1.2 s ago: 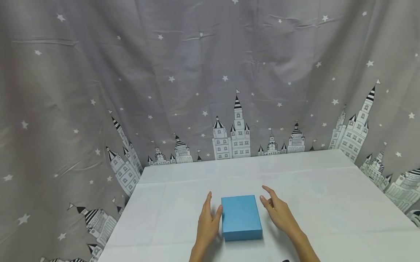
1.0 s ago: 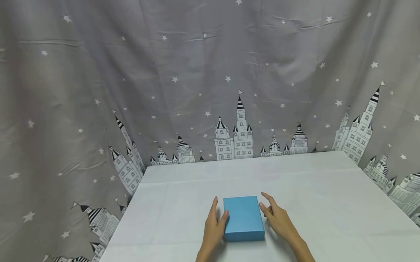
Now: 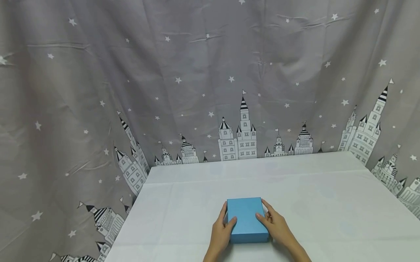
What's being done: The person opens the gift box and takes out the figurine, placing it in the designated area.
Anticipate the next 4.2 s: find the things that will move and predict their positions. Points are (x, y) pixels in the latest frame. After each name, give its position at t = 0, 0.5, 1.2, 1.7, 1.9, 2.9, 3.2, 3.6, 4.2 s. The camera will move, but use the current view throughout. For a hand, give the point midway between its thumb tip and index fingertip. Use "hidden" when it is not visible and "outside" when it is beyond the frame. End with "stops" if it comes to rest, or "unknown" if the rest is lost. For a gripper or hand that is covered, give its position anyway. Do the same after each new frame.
blue gift box lid: (247, 218) (247, 217) (247, 214) (244, 207) (241, 206) (214, 207) (210, 207) (202, 210) (192, 208)
left hand: (222, 207) (223, 207) (223, 205) (219, 198) (216, 197) (193, 198) (189, 199) (187, 199) (173, 199)
right hand: (250, 206) (250, 205) (251, 202) (247, 195) (244, 193) (221, 197) (218, 198) (204, 204) (196, 209)

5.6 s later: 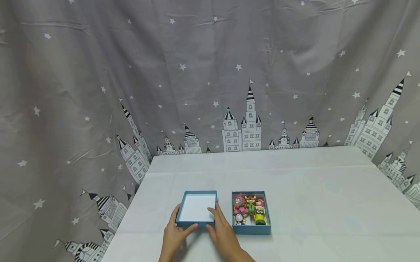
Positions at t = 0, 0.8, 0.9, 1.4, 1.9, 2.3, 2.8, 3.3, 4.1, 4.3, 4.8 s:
left hand: (181, 213) (183, 219) (183, 220) (181, 222) (179, 205) (211, 195) (232, 209) stops
right hand: (200, 217) (205, 219) (205, 219) (204, 220) (201, 224) (243, 201) (252, 208) (253, 209) (255, 193) (246, 191) (231, 197)

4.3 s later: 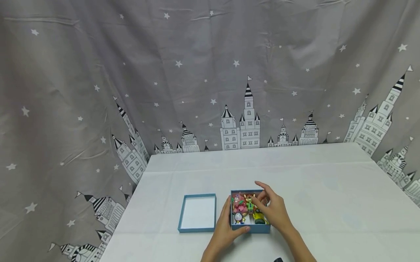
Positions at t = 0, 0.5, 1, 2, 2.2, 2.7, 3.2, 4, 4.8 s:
small pink and green figurine: (238, 198) (238, 198) (238, 199) (238, 199) (238, 199) (238, 199) (242, 193) (282, 190) (286, 196)
right hand: (245, 190) (230, 196) (229, 198) (231, 200) (231, 200) (232, 200) (235, 194) (274, 191) (278, 196)

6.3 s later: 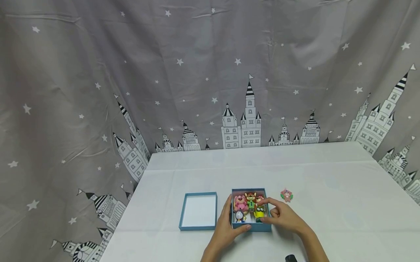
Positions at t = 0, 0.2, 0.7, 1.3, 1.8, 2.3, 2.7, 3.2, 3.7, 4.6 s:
yellow minion figurine: (260, 213) (260, 213) (259, 212) (259, 212) (261, 207) (279, 196) (298, 189) (307, 191) (307, 192) hidden
right hand: (251, 211) (251, 212) (252, 212) (252, 212) (253, 206) (272, 194) (290, 189) (298, 189) (298, 190) (284, 182)

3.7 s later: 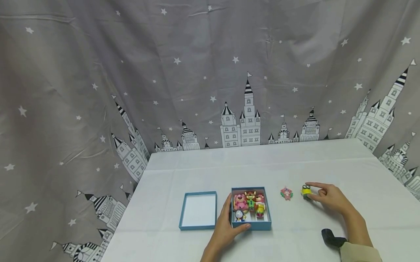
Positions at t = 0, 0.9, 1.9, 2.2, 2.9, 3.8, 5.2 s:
right hand: (298, 188) (283, 181) (244, 199) (244, 200) stops

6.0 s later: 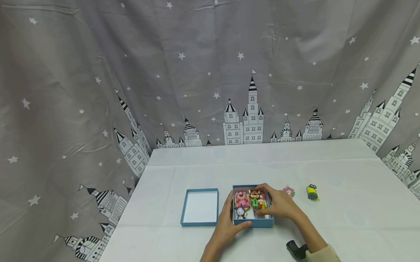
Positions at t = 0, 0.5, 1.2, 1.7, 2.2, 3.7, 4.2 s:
fox figurine in green shirt: (254, 199) (254, 199) (254, 200) (257, 196) (285, 183) (333, 190) (331, 192)
right hand: (247, 200) (247, 199) (248, 200) (250, 196) (279, 184) (326, 188) (320, 177)

